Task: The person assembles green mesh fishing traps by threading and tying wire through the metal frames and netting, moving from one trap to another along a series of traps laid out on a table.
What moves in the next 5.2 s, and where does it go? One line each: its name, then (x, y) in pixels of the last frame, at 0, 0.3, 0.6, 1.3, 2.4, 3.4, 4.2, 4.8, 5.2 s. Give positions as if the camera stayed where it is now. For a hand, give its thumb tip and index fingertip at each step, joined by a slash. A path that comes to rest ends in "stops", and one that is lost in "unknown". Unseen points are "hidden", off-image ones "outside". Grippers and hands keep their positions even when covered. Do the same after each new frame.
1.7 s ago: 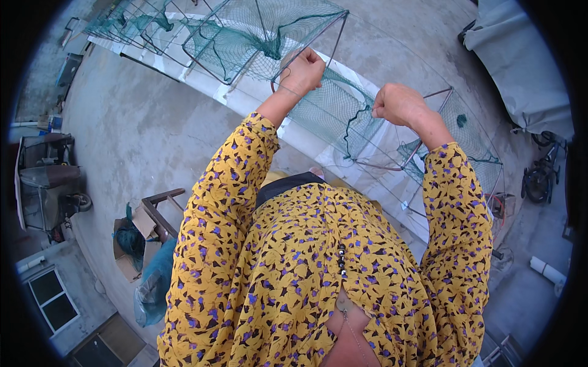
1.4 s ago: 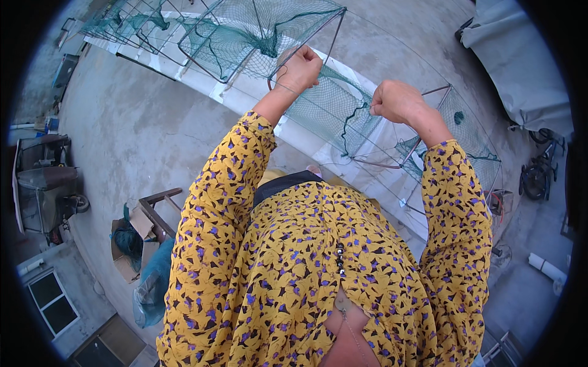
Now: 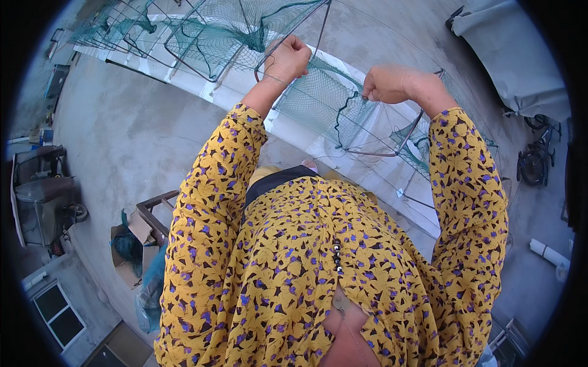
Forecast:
green mesh funnel net: (323, 101) (323, 102) (323, 103) (312, 97) (326, 110) (326, 113) (330, 111) (323, 102) (320, 100)
thin dark tying wire: hidden (366, 95) (369, 97) (361, 87) (365, 98) (357, 93) (355, 83) (369, 70) (377, 73)
left hand: (310, 50)/(306, 53) (311, 51)/(308, 53) (315, 51)/(310, 53) (362, 99)/(357, 88) (350, 91)/(350, 89) (342, 84)/(341, 85) (347, 79)/(347, 75) (357, 97)/(357, 93) (359, 106)/(360, 103)
right hand: (373, 97)/(368, 95) (377, 96)/(370, 94) (378, 100)/(373, 95) (367, 94)/(368, 93) (388, 137)/(390, 124) (365, 97)/(371, 100) (359, 91)/(363, 91) (368, 54)/(371, 57) (371, 52)/(373, 50)

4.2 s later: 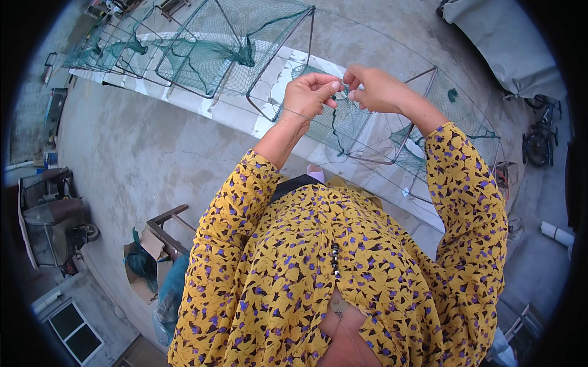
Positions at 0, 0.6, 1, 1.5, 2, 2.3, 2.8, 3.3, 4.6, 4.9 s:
green mesh funnel net: (323, 119) (315, 110) (313, 108) (314, 107) (315, 107) (312, 103) (311, 103) (312, 108) (327, 106) (327, 105)
thin dark tying wire: (345, 89) (357, 76) (365, 77) (361, 95) (358, 113) (360, 108) (367, 85) (361, 70) (355, 97) (350, 103)
left hand: (336, 85)/(337, 81) (349, 103)/(348, 98) (351, 110)/(352, 107) (348, 109)/(350, 108) (347, 108)/(350, 105) (351, 108)/(353, 106) (364, 105)/(355, 109) (353, 107)/(348, 104) (344, 106)/(339, 106) (344, 106)/(339, 104)
right hand: (350, 96)/(353, 96) (353, 61)/(357, 63) (356, 59)/(358, 55) (368, 92)/(375, 92) (367, 123)/(365, 116) (363, 103)/(366, 103) (368, 47)/(366, 51) (376, 45)/(367, 41) (367, 91)/(368, 90) (362, 97)/(364, 95)

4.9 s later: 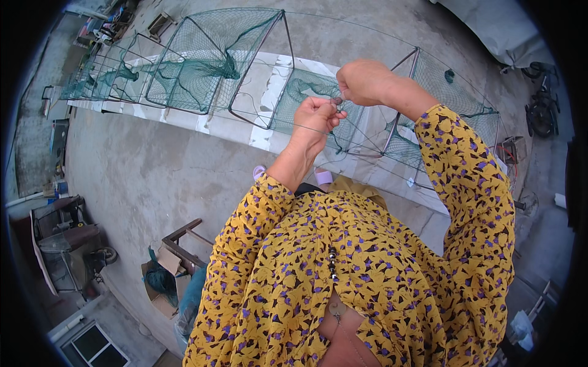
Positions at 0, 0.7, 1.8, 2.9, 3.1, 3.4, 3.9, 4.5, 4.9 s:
green mesh funnel net: (317, 106) (291, 108) (273, 118) (270, 127) (273, 122) (270, 128) (266, 139) (302, 115) (305, 116)
thin dark tying wire: (340, 101) (336, 111) (344, 111) (353, 98) (344, 97) (360, 95) (365, 91) (366, 93) (370, 88)
left hand: (334, 105)/(329, 103) (332, 110)/(326, 109) (336, 105)/(335, 105) (353, 101)/(345, 95) (346, 103)/(336, 97) (362, 105)/(351, 99) (358, 108)/(357, 102) (352, 107)/(353, 98) (351, 99)/(354, 89)
right hand: (350, 93)/(353, 90) (346, 117)/(344, 109) (352, 112)/(353, 109) (353, 93)/(354, 90) (353, 96)/(349, 90) (365, 92)/(355, 78) (361, 72)/(352, 56) (372, 69)/(372, 74) (379, 52)/(378, 56)

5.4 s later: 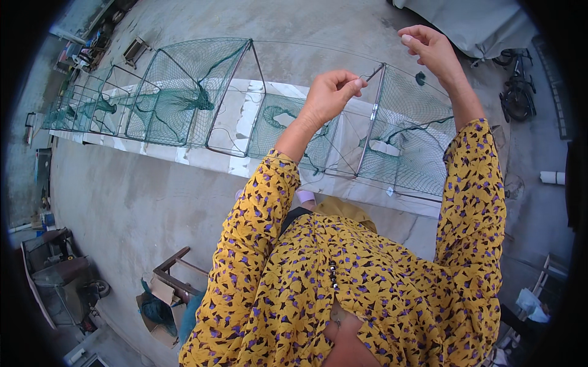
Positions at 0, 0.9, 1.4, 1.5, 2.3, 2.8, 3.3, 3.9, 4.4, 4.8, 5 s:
thin dark tying wire: (373, 74) (365, 89) (376, 94) (382, 83) (422, 93) (442, 113) (434, 113) (414, 119) (407, 119) (403, 113) (403, 113)
left hand: (361, 83)/(363, 85) (331, 125)/(329, 106) (381, 92)/(382, 84) (396, 53)/(394, 41) (419, 100)/(420, 96) (434, 115)/(438, 113) (427, 113)/(430, 111) (420, 109)/(424, 109) (426, 102)/(427, 104) (420, 83)/(421, 83) (403, 65)/(402, 65)
right hand: (403, 37)/(400, 35) (387, 59)/(392, 57) (395, 67)/(402, 66) (399, 63)/(406, 66) (422, 96)/(424, 100) (436, 111)/(433, 115) (425, 120)/(424, 113) (423, 121)/(418, 116) (409, 122)/(405, 125) (445, 193)/(444, 184) (389, 229)/(387, 226)

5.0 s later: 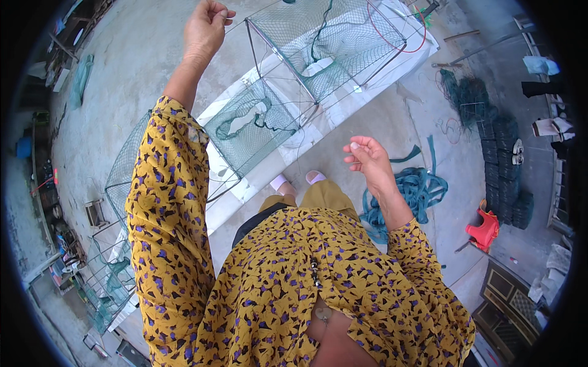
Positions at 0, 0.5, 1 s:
left hand: (223, 11)/(223, 12) (202, 180)/(201, 173) (230, 252)/(230, 247)
right hand: (355, 144)/(353, 141) (338, 164)/(336, 162) (316, 153)/(315, 152)

